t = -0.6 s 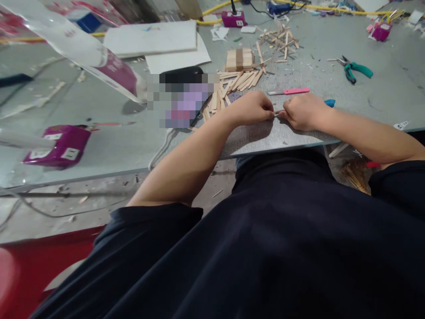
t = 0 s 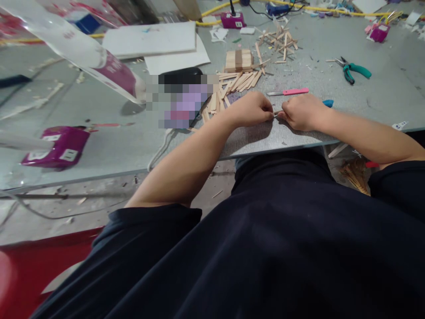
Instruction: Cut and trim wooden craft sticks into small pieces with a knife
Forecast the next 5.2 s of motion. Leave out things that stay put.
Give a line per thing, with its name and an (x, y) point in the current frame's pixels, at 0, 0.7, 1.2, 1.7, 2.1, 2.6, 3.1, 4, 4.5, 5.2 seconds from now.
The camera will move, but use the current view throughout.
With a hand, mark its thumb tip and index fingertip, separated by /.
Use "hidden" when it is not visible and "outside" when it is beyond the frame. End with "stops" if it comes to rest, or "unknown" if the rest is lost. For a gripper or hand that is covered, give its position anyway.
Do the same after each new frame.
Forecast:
blue and black utility knife: (302, 108) (302, 107) (302, 108) (302, 107) (302, 108) (302, 107) (302, 103) (292, 105) (298, 92) (299, 91)
thin wooden craft stick: (276, 115) (276, 116) (276, 116) (277, 115) (276, 115) (276, 112) (275, 109) (280, 107) (278, 90) (274, 98)
left hand: (269, 118)/(268, 121) (271, 122)/(265, 125) (270, 121)/(266, 125) (271, 120)/(266, 125) (270, 121)/(264, 125) (274, 110)/(264, 119) (262, 87)/(253, 104) (279, 108)/(282, 116) (289, 106)/(280, 101) (279, 102)/(275, 106)
right hand: (276, 115)/(285, 117) (277, 115)/(285, 115) (278, 115)/(286, 116) (278, 117)/(286, 116) (277, 117)/(285, 117) (279, 111)/(285, 111) (280, 110)/(285, 110) (278, 109)/(270, 103) (275, 100)/(281, 93) (278, 98)/(285, 92)

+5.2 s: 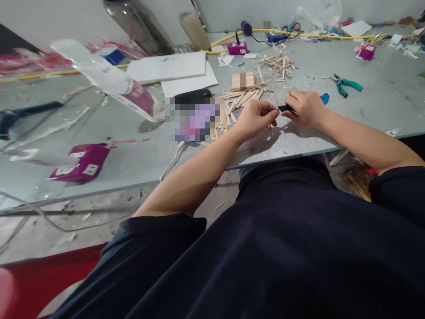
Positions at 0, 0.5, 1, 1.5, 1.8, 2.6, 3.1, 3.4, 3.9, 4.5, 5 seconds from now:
blue and black utility knife: (297, 105) (300, 113) (302, 116) (302, 116) (302, 116) (302, 116) (302, 117) (302, 117) (301, 117) (300, 112) (293, 110)
thin wooden craft stick: (274, 112) (277, 117) (279, 122) (278, 123) (278, 122) (279, 123) (279, 123) (278, 123) (278, 122) (279, 121) (279, 115)
left hand: (279, 115)/(276, 119) (274, 121)/(272, 124) (274, 125)/(272, 128) (273, 125)/(271, 127) (273, 125)/(272, 128) (274, 127)/(273, 128) (273, 128)/(272, 129) (272, 127)/(272, 129) (273, 128)/(270, 129) (273, 121)/(270, 123) (287, 118)/(279, 120)
right hand: (279, 111)/(284, 106) (282, 118)/(287, 119) (284, 123)/(290, 124) (282, 124)/(288, 125) (282, 124)/(288, 124) (282, 126)/(288, 126) (281, 125)/(288, 126) (279, 124)/(287, 126) (280, 124)/(287, 126) (283, 116)/(285, 118) (279, 112)/(281, 116)

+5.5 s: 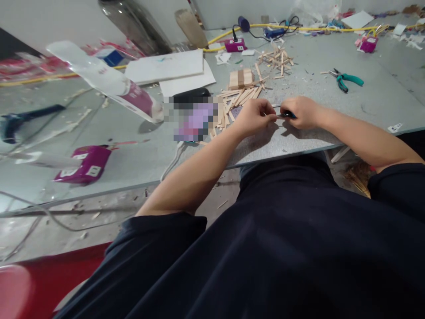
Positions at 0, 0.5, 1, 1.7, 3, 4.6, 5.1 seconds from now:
blue and black utility knife: (292, 114) (303, 114) (304, 114) (303, 115) (303, 116) (304, 110) (295, 107)
thin wooden craft stick: (276, 116) (280, 121) (279, 121) (279, 121) (279, 121) (278, 105) (279, 108)
left hand: (276, 120)/(273, 117) (273, 122)/(272, 124) (273, 123)/(271, 125) (272, 125)/(271, 125) (273, 127)/(270, 128) (271, 119)/(267, 115) (283, 133)/(276, 123)
right hand: (285, 121)/(281, 119) (287, 118)/(288, 116) (284, 123)/(288, 124) (282, 125)/(291, 126) (282, 123)/(287, 126) (284, 105)/(285, 110) (277, 119)/(281, 116)

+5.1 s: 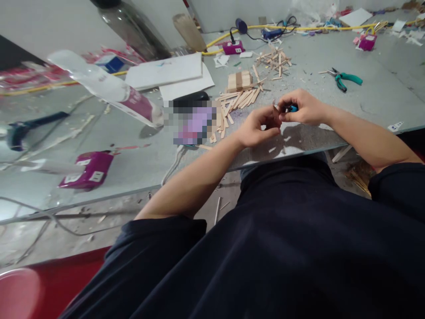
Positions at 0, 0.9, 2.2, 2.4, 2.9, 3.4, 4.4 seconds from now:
thin wooden craft stick: (276, 109) (274, 106) (275, 109) (275, 111) (276, 115) (277, 116) (277, 120)
left hand: (281, 135)/(274, 125) (284, 138)/(285, 116) (272, 116)/(267, 121) (269, 116)/(269, 121) (270, 119)/(271, 123) stops

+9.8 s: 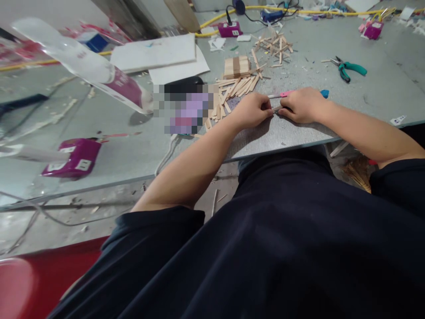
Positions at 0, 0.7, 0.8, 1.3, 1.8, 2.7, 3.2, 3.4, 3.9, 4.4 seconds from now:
blue and black utility knife: (299, 102) (299, 103) (299, 102) (294, 101) (290, 107) (290, 108) (294, 106) (294, 106) (292, 102) (297, 99)
right hand: (278, 112)/(285, 111) (277, 112)/(285, 110) (278, 110)/(286, 109) (278, 108)/(280, 100) (280, 113)/(277, 111) (282, 113)/(276, 112) (280, 116)/(279, 114) (280, 116)/(277, 113) (284, 108)/(277, 101) (281, 108)/(281, 101)

